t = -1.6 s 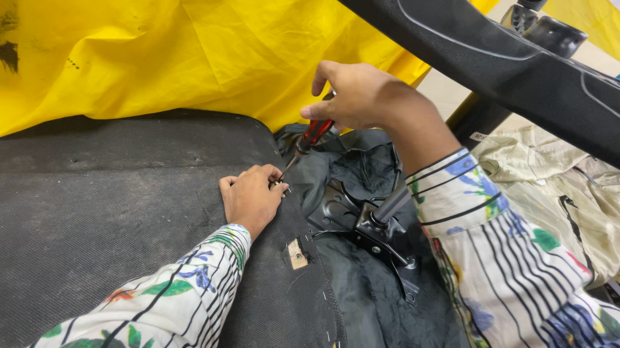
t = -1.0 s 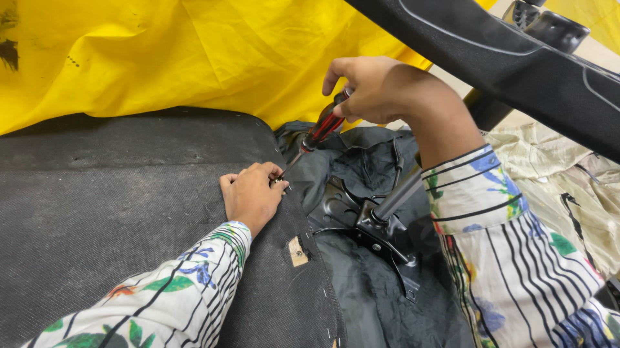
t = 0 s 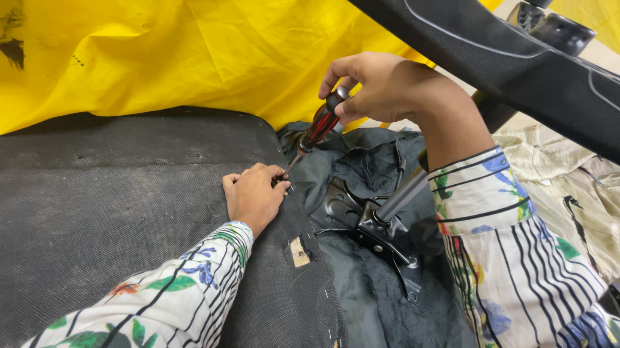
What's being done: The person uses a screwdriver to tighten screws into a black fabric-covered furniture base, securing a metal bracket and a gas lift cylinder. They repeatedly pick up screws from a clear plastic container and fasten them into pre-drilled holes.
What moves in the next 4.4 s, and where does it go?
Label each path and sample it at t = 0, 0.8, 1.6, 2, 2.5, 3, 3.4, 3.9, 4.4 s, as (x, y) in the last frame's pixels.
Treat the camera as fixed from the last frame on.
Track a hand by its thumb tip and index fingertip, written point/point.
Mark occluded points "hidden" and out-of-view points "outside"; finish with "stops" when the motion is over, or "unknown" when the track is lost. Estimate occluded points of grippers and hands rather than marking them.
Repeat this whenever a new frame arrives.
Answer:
right hand: (329, 119)/(322, 96) (336, 113)/(325, 86) (322, 104)/(337, 104) (323, 107)/(319, 96) (326, 120)/(318, 103) (329, 108)/(321, 102) (324, 109)/(329, 92) (317, 113)/(319, 97) (321, 116)/(314, 102)

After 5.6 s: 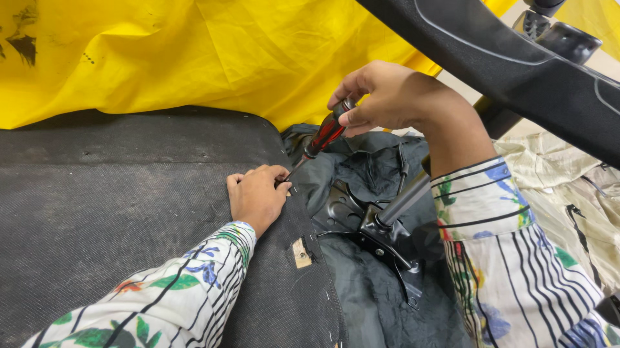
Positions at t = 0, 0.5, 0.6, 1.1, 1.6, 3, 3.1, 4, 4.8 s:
red and black screwdriver: (322, 138) (317, 133) (316, 133) (317, 133) (303, 135) (312, 143) (314, 143) (311, 144) (322, 150)
left hand: (289, 183)/(286, 176) (288, 193)/(278, 168) (289, 192)/(279, 166) (287, 192)/(278, 166) (288, 192)/(280, 166) (287, 191)/(282, 173) (287, 191)/(282, 172) (286, 192)/(282, 174) (279, 202)/(271, 172)
right hand: (335, 122)/(329, 109) (336, 111)/(333, 94) (335, 108)/(334, 95) (325, 104)/(357, 113) (305, 117)/(324, 98) (310, 124)/(334, 116) (311, 121)/(340, 108) (319, 136)/(323, 123) (330, 124)/(343, 137)

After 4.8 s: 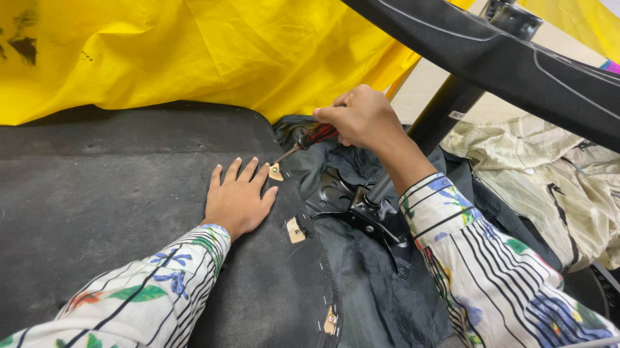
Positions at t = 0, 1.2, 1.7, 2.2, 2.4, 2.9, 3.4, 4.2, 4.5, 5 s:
red and black screwdriver: (312, 138) (166, 226) (126, 222) outside outside outside outside outside outside outside
left hand: (274, 190)/(266, 163) (115, 233)/(117, 219) (45, 244)/(47, 226) outside outside outside outside outside outside outside
right hand: (317, 113)/(331, 126) (143, 223)/(149, 224) (86, 207)/(106, 218) outside outside outside outside outside outside outside

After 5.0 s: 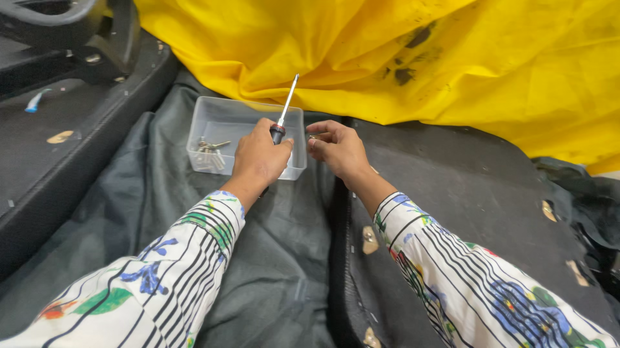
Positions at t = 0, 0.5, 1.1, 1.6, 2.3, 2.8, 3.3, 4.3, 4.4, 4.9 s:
red and black screwdriver: (276, 135) (378, 173) (415, 204) (426, 209) (479, 228) (506, 234) (512, 238) stops
small metal screw: (313, 137) (397, 180) (433, 209) (445, 214) (500, 230) (536, 245) (539, 265) (547, 267) (546, 267) (553, 274)
left hand: (290, 142)/(277, 134) (392, 187)/(381, 171) (431, 215)/(418, 202) (441, 219)/(429, 206) (497, 240)/(483, 226) (522, 247)/(509, 230) (525, 251)/(514, 240) stops
right hand: (313, 142)/(309, 132) (399, 183)/(393, 175) (433, 212)/(428, 204) (443, 215)/(438, 209) (497, 232)/(490, 226) (539, 246)/(531, 235) (544, 268)/(533, 259) (539, 275)/(542, 270) (538, 271)/(549, 273) (531, 263)/(533, 261)

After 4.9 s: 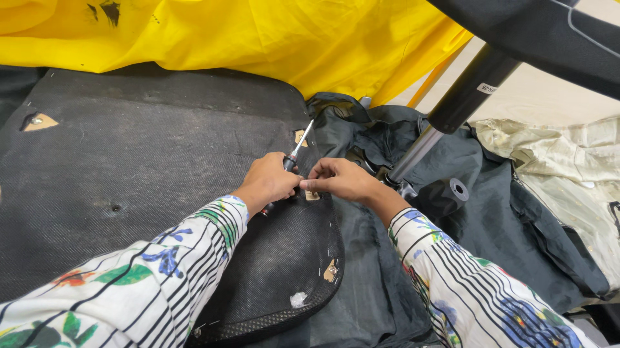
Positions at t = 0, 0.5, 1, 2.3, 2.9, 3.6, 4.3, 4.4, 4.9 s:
red and black screwdriver: (289, 165) (321, 162) (344, 144) (358, 128) (344, 126) (341, 128) (352, 144) (349, 142) (339, 145)
left hand: (296, 177)/(292, 173) (330, 170)/(323, 166) (312, 114)/(315, 128) (324, 196)/(315, 185) (315, 192)/(317, 179) (317, 196)/(313, 188) (312, 196)/(311, 184) (311, 195)/(309, 181) (310, 196)/(302, 175)
right hand: (304, 187)/(313, 185) (323, 133)/(321, 143) (333, 148)/(334, 133) (343, 132)/(345, 136) (326, 134)/(338, 122) (344, 122)/(348, 83) (362, 143)/(360, 101) (364, 136)/(362, 109) (331, 127)/(365, 100)

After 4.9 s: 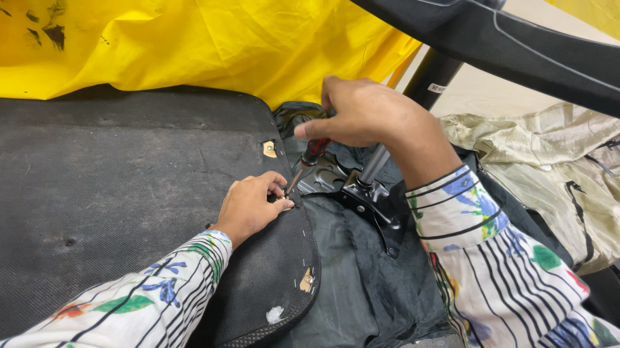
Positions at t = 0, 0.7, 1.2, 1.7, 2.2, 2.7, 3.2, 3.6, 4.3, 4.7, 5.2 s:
right hand: (303, 136)/(334, 106) (319, 146)/(319, 103) (317, 121)/(362, 132) (306, 121)/(339, 119) (318, 143)/(327, 114) (323, 152)/(316, 123) (310, 139)/(341, 136) (323, 144)/(319, 117) (323, 142)/(320, 118) (302, 146)/(323, 105) (309, 133)/(358, 140)

